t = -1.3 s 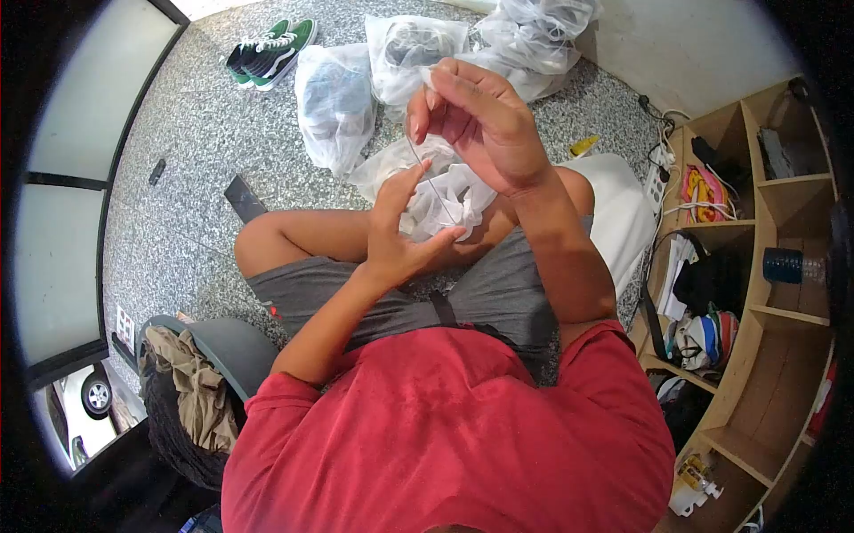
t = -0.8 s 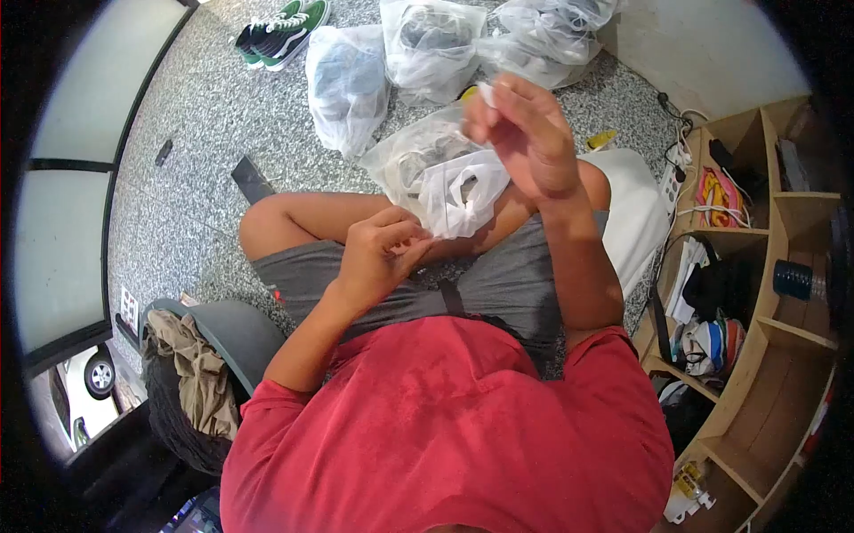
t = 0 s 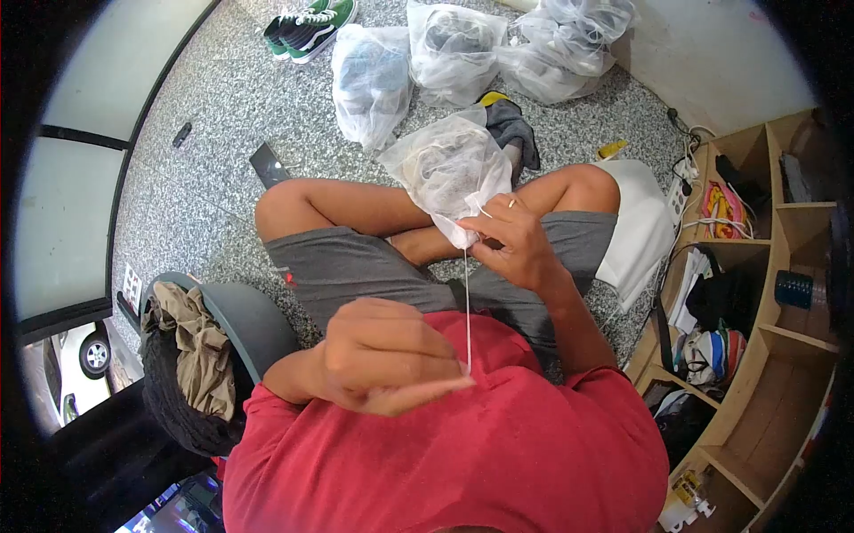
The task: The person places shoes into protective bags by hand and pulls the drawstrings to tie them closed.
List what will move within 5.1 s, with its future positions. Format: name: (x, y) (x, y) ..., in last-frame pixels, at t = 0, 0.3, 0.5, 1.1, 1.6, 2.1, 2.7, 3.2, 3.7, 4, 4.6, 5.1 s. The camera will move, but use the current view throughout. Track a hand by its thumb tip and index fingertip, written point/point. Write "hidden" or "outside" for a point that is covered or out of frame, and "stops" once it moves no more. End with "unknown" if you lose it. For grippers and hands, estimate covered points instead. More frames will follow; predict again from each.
white drawstring bag with beige sneakers: (448, 171) (452, 188) (471, 191) (457, 169) (436, 149) (426, 123) (446, 122) (452, 143) (422, 156) (395, 142) (348, 42) (410, 15)
left hand: (457, 375)/(461, 367) (516, 398)/(517, 392) (524, 338)/(531, 300) (524, 258)/(510, 253) (498, 252)/(509, 239) (478, 256)/(489, 244) (440, 192)/(454, 200) (464, 249)/(473, 230) (412, 178)/(402, 165) (401, 164)/(401, 158) (335, 77)/(332, 97) (385, 38)/(360, 53)
right hand: (469, 248)/(464, 225) (487, 279)/(488, 266) (531, 310)/(538, 295) (569, 269)/(605, 210) (537, 265)/(539, 275) (503, 214)/(515, 211) (494, 232)/(494, 247) (479, 232)/(472, 243) (444, 200)/(448, 166) (439, 176)/(452, 155) (345, 63)/(357, 53) (488, 93)/(495, 75)

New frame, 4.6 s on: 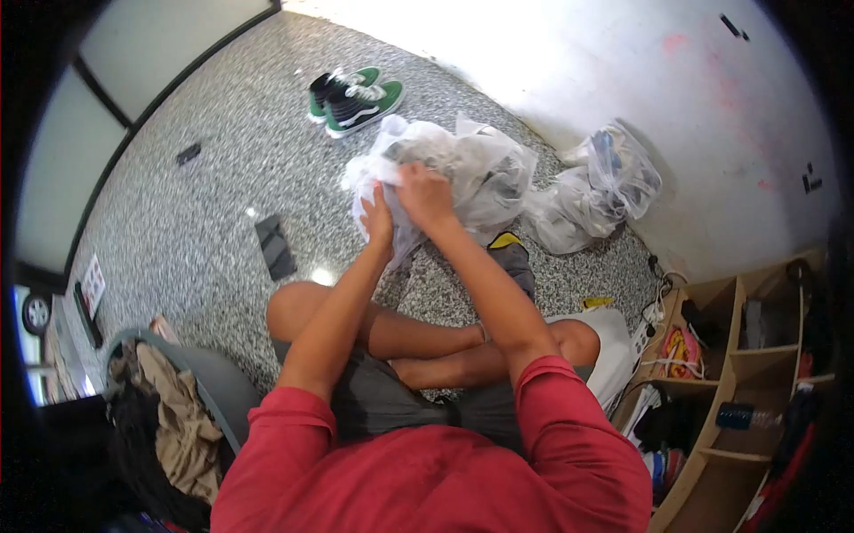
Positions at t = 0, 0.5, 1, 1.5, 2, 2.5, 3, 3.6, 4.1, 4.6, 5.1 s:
white drawstring bag with beige sneakers: (414, 167) (455, 141) (437, 93) stops
white drawstring bag with blue shoes: (384, 227) (384, 227) (384, 227) (408, 132) stops
white drawstring bag with dark sneakers: (496, 180) (496, 180) (511, 179) (486, 144) stops
empty white shoe bag: (610, 349) (610, 349) (610, 349) (610, 349) (610, 349) (619, 377) (467, 291) (362, 284) (317, 295) (380, 291) (372, 294)
empty white shoe bag: hidden hidden hidden hidden hidden hidden (532, 308) (496, 275) (574, 293) (583, 407) (583, 407)
left hand: (378, 186)/(362, 198) (432, 153)/(400, 156) (513, 212)/(532, 183) (499, 164)/(509, 132) (470, 297)/(474, 274) (525, 337)/(528, 341) (423, 302)/(422, 277) (272, 290)/(265, 275) (292, 295)/(255, 254) (406, 305)/(388, 236) (378, 304)/(364, 233)
right hand: (398, 181)/(412, 174) (525, 265)/(534, 246) (574, 284)/(579, 275) (587, 289)/(591, 281) (570, 347)/(569, 351) (638, 371)/(634, 357) (489, 324)/(492, 326) (450, 335)/(463, 297) (643, 344)/(643, 330) (556, 357)/(557, 341) (427, 282)/(435, 251)

